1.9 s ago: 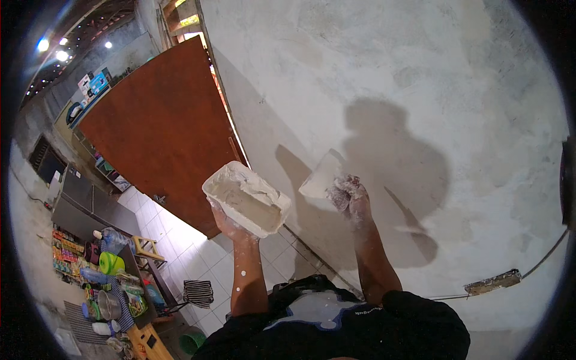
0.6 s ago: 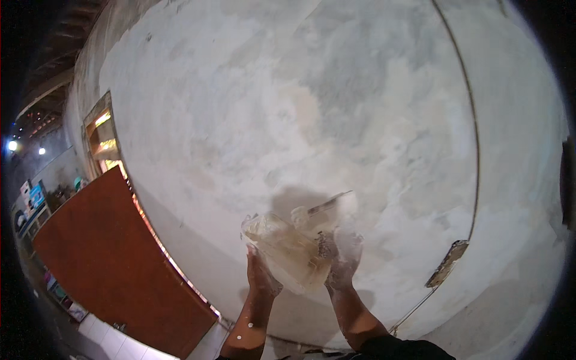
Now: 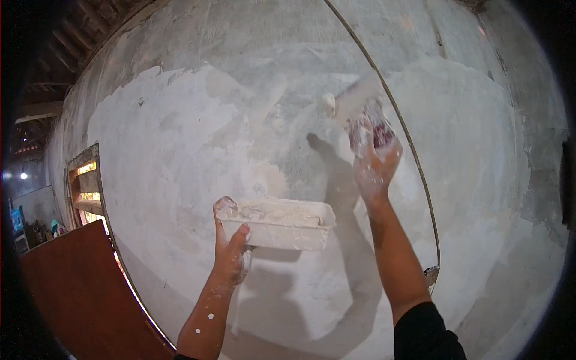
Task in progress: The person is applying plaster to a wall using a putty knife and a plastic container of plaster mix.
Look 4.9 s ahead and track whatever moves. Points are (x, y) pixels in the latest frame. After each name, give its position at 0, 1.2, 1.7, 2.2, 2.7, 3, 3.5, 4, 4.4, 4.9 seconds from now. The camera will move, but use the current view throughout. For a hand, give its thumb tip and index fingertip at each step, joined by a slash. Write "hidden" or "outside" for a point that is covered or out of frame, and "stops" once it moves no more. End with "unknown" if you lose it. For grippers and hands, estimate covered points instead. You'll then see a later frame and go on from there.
white plastic plaster container: (277, 224) (210, 201) (213, 204) (206, 199) (208, 195) (205, 195) (213, 196) (212, 198) (188, 199) (180, 193)
plaster-covered putty knife: (359, 102) (348, 48) (290, 70) (276, 162) (328, 59) (284, 108) (368, 52) (331, 44) (264, 91) (313, 61)
left hand: (248, 225)/(233, 201) (179, 205)/(166, 185) (188, 208)/(174, 190) (177, 207)/(175, 193) (180, 200)/(164, 181) (178, 200)/(161, 183) (186, 200)/(171, 181) (185, 201)/(171, 185) (157, 210)/(155, 194) (142, 205)/(147, 186)
right hand: (366, 143)/(370, 122) (349, 55)/(351, 51) (302, 74)/(306, 68) (292, 160)/(288, 157) (337, 66)/(333, 60) (305, 102)/(299, 98) (370, 57)/(377, 54) (333, 50)/(341, 46) (265, 99)/(278, 95) (322, 68)/(324, 64)

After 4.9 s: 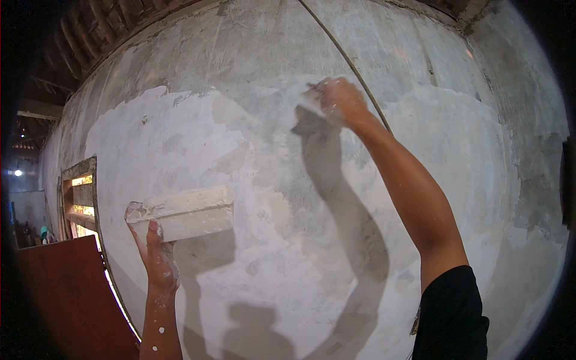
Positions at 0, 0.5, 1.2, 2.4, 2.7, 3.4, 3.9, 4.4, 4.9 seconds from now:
white plastic plaster container: (184, 214) (201, 219) (178, 219) (206, 233) (228, 237) (196, 239) (177, 244) (201, 250) (203, 254)
plaster-covered putty knife: (314, 90) (331, 79) (260, 169) (300, 172) (341, 109) (296, 117) (264, 205) (293, 100) (251, 203)
left hand: (146, 223)/(150, 205) (170, 225)/(154, 207) (147, 229)/(141, 215) (183, 236)/(170, 220) (200, 242)/(187, 229) (163, 245)/(165, 231) (148, 252)/(149, 240) (175, 254)/(162, 240) (178, 260)/(167, 244)
right hand: (322, 97)/(323, 92) (339, 83)/(340, 85) (272, 172)/(268, 166) (315, 171)/(311, 167) (347, 115)/(346, 111) (302, 127)/(297, 121) (260, 234)/(258, 227) (300, 109)/(298, 101) (266, 201)/(262, 199)

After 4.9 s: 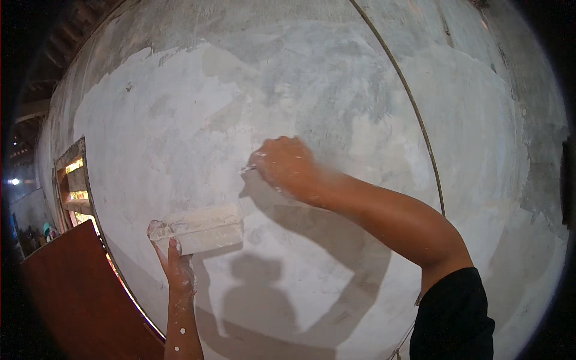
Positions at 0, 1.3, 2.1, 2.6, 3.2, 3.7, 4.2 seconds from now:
white plastic plaster container: (200, 229) (208, 257) (238, 263) (242, 266) (254, 271) (255, 279) (260, 280)
plaster-covered putty knife: (251, 166) (301, 183) (318, 105) (303, 235) (333, 141) (353, 218) (363, 219)
left hand: (172, 240)/(160, 222) (176, 275)/(176, 257) (212, 274)/(199, 256) (214, 277)/(205, 261) (224, 282)/(215, 265) (222, 290)/(221, 273) (227, 292)/(226, 274)
right hand: (269, 163)/(264, 160) (297, 213)/(295, 191) (332, 110)/(332, 105) (325, 231)/(317, 230) (355, 148)/(349, 142) (361, 230)/(353, 218) (375, 231)/(374, 216)

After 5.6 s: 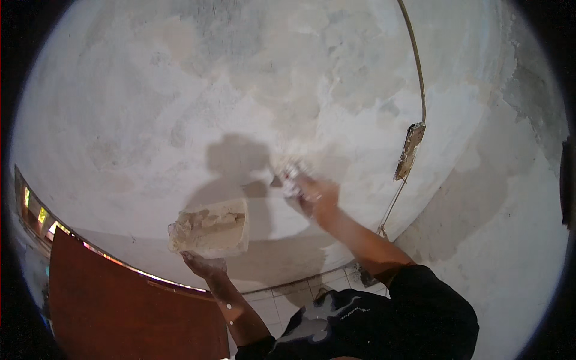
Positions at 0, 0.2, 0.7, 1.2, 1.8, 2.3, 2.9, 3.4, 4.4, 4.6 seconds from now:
white plastic plaster container: (211, 229) (212, 238) (209, 245) stops
plaster-covered putty knife: (288, 175) (285, 197) (277, 199) (285, 146) (259, 190) (273, 202) (270, 212) (277, 199) (335, 209) (360, 167)
left hand: (179, 250)/(177, 228) (181, 258)/(182, 235) (181, 267)/(184, 248) (180, 267)/(178, 246) (180, 271)/(179, 250) (184, 276)/(181, 254) (182, 272)/(184, 250) (176, 268)/(181, 251) (175, 268)/(177, 238) (174, 265)/(177, 236)
right hand: (295, 187)/(296, 176) (289, 207)/(288, 199) (289, 210)/(283, 202) (298, 170)/(294, 145) (282, 212)/(272, 199) (289, 212)/(283, 202) (279, 219)/(271, 209) (285, 211)/(276, 199) (336, 211)/(337, 205) (350, 185)/(352, 182)

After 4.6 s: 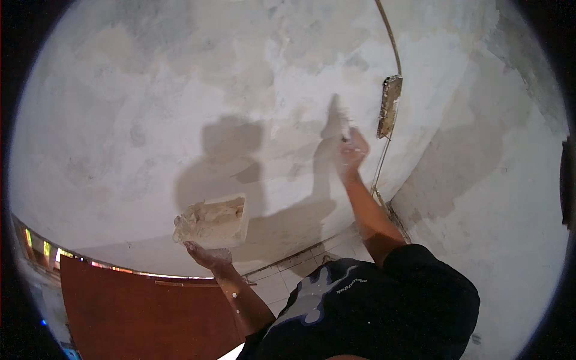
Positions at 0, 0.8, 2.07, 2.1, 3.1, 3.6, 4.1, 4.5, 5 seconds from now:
white plastic plaster container: (213, 222) (219, 214) (242, 221) (241, 221) (226, 225) (235, 219) (225, 220) (232, 217) (221, 214)
plaster-covered putty knife: (345, 123) (301, 146) (377, 144) (376, 143) (352, 148) (352, 171) (312, 167) (352, 169) (358, 136)
left hand: (183, 243)/(182, 217) (183, 232)/(189, 204) (197, 226)/(210, 197) (196, 227)/(208, 197) (189, 232)/(197, 207) (192, 223)/(205, 196) (188, 223)/(200, 199) (191, 219)/(205, 191) (184, 218)/(196, 193)
right hand: (338, 141)/(339, 138) (307, 164)/(305, 153) (372, 161)/(381, 152) (370, 159)/(378, 150) (334, 168)/(344, 160) (347, 182)/(353, 173) (314, 183)/(319, 174) (346, 189)/(349, 178) (342, 155)/(350, 147)

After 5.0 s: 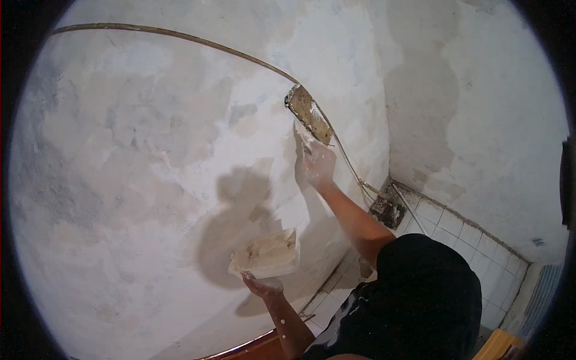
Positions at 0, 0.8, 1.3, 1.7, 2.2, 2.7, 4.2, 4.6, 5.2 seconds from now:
white plastic plaster container: (265, 255) (269, 257) (265, 254) (283, 249) (315, 234) (321, 221) (330, 213) stops
plaster-covered putty knife: (305, 136) (294, 114) (278, 157) (315, 190) (345, 198) (347, 200) (356, 190) (349, 186) (350, 181)
left hand: (242, 274)/(238, 256) (245, 279)/(242, 258) (242, 277)/(237, 254) (259, 265)/(259, 245) (291, 236)/(299, 223) (299, 222)/(309, 208) (315, 225)/(313, 207) (315, 223)/(312, 207) (313, 221)/(318, 203)
right hand: (307, 155)/(307, 146) (299, 124)/(305, 112) (285, 163)/(279, 155) (323, 188)/(319, 184) (354, 206)/(350, 198) (359, 212)/(358, 205) (370, 191)/(366, 188) (360, 189)/(358, 184) (361, 185)/(359, 175)

